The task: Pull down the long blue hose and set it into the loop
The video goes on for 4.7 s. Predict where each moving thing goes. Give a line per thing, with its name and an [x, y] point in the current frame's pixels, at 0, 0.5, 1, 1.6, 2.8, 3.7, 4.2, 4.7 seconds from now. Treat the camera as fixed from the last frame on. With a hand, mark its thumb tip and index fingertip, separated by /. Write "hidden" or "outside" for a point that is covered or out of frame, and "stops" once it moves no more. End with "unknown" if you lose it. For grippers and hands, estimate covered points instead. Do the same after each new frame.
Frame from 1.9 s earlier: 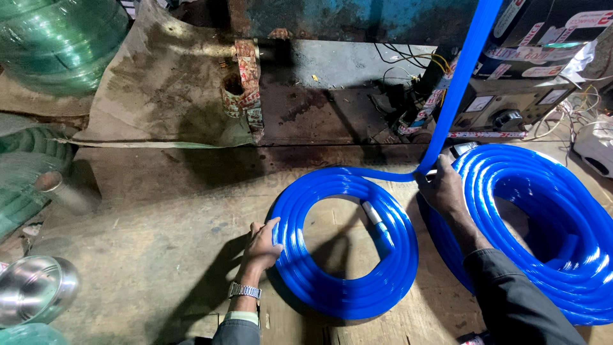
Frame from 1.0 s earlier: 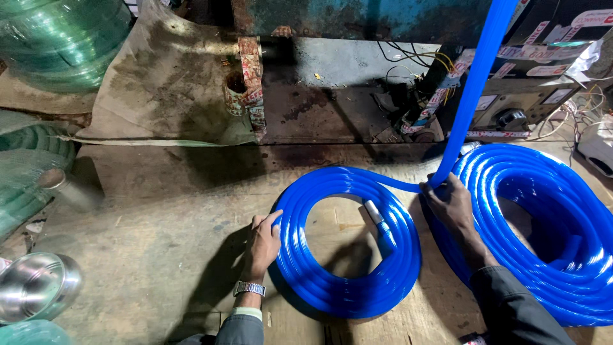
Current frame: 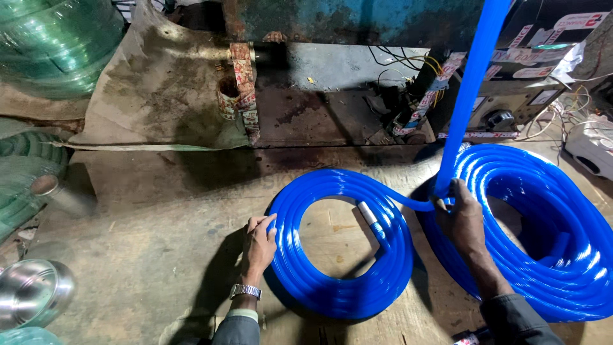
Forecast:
long blue hose with a white end fitting: [340, 184] [341, 183] [341, 184] [346, 185] [358, 189] [367, 197] stops
left hand: [274, 229]/[276, 215] [274, 229]/[275, 214] [274, 235]/[274, 217] [294, 233]/[296, 220] [428, 206]/[434, 201] [389, 261]/[405, 267] [436, 283]/[421, 311] [423, 291]/[414, 321]
right hand: [432, 196]/[445, 183] [433, 214]/[446, 206] [428, 228]/[444, 222] [428, 249]/[427, 238] [407, 280]/[413, 255] [428, 266]/[430, 255] [424, 262]/[423, 266] [423, 265]/[420, 260]

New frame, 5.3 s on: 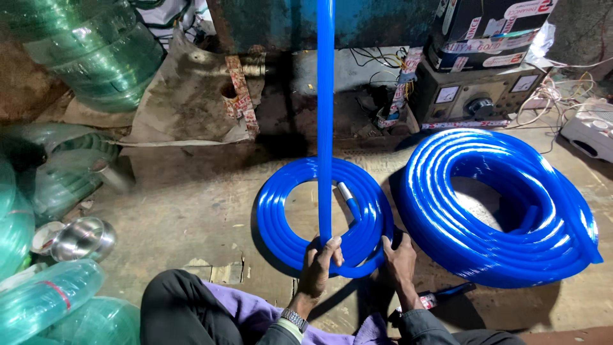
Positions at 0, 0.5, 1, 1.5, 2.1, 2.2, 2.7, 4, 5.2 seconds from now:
left hand: [337, 237]/[335, 263] [323, 240]/[329, 266] [322, 245]/[325, 264] [297, 212]/[289, 198] [267, 197]/[277, 201] [262, 199]/[274, 204] [269, 206]/[278, 222] [269, 200]/[271, 220] [259, 202]/[257, 215]
right hand: [383, 236]/[394, 234] [369, 248]/[384, 233] [367, 250]/[384, 236] [368, 251]/[386, 238] [369, 253]/[387, 239] [370, 255]/[388, 240] [371, 260]/[392, 246] [324, 294]/[330, 277] [320, 287]/[316, 274]

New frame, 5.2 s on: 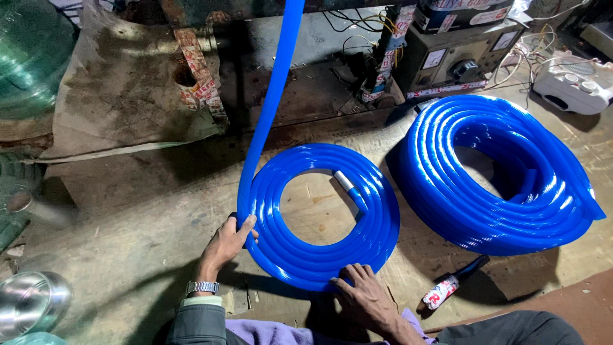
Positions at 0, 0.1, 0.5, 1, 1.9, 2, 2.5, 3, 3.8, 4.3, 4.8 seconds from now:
long blue hose with a white end fitting: [320, 157] [320, 157] [321, 157] [320, 156] [314, 156] [315, 157] [316, 156] [317, 156] [314, 158] stops
left hand: [253, 215]/[252, 228] [252, 215]/[252, 217] [250, 221]/[246, 212] [248, 205]/[237, 201] [245, 205]/[236, 198] [245, 207]/[237, 200] [246, 206]/[234, 195] [244, 207]/[234, 195] [243, 206]/[246, 193] stops
right hand: [337, 293]/[330, 279] [332, 292]/[325, 280] [327, 300]/[313, 281] [306, 300]/[298, 277] [276, 274]/[270, 263] [275, 277]/[267, 259] [267, 270]/[264, 256] [266, 264]/[266, 256] [309, 73]/[311, 38] [301, 50]/[305, 43] [359, 68]/[367, 60]

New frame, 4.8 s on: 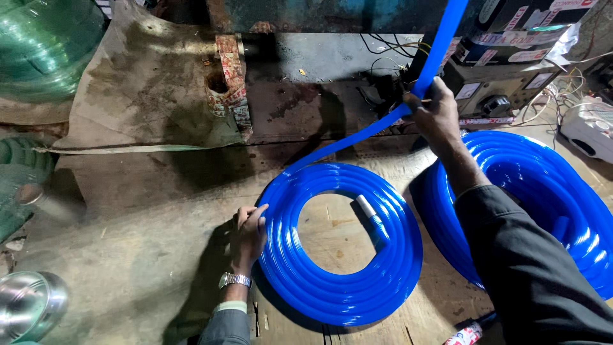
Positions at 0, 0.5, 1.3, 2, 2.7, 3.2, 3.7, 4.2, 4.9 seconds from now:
right hand: [403, 95]/[412, 87] [387, 114]/[394, 105] [392, 131]/[403, 123] [389, 141]/[398, 132] [394, 154]/[402, 141] [394, 165]/[398, 154] [404, 162]/[408, 152] [429, 147]/[443, 143] [454, 167]/[459, 159]

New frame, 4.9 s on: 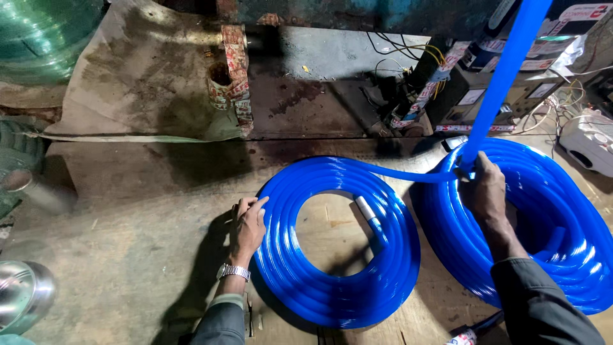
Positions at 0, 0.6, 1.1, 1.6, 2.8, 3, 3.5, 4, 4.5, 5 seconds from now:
long blue hose with a white end fitting: [335, 174] [337, 174] [341, 175] [347, 176] [356, 182] [364, 187] [347, 183] [370, 185] stops
left hand: [262, 210]/[267, 198] [247, 209]/[256, 192] [256, 212]/[261, 200] [266, 217]/[272, 210] [297, 237]/[302, 233] [329, 237]/[331, 229] [476, 185]/[428, 132] [454, 230]/[452, 208] [432, 254]/[436, 229] [419, 259]/[426, 244]
right hand: [457, 171]/[463, 163] [438, 194]/[452, 185] [437, 203]/[451, 197] [426, 213]/[443, 208] [430, 250]/[430, 225] [431, 257]/[434, 223] [408, 283]/[420, 250] [414, 279]/[414, 258] [442, 282]/[430, 254] [435, 266]/[434, 257]

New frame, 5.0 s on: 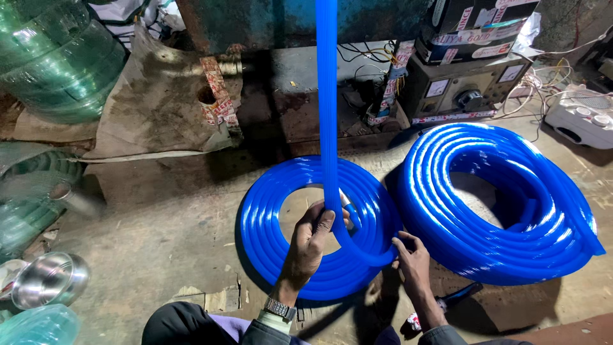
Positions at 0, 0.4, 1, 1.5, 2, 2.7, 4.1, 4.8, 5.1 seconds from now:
left hand: [331, 211]/[344, 203] [331, 221]/[343, 209] [329, 229]/[343, 228] [324, 238]/[341, 232] [304, 203]/[293, 194] [266, 221]/[279, 226] [263, 231]/[274, 238] [256, 229]/[265, 230] [257, 230]/[264, 233]
right hand: [395, 238]/[399, 233] [399, 239]/[405, 230] [393, 246]/[398, 237] [390, 247]/[402, 239] [379, 255]/[394, 244] [374, 290]/[359, 266] [365, 288]/[357, 273] [364, 290]/[357, 277] [365, 293]/[358, 276]

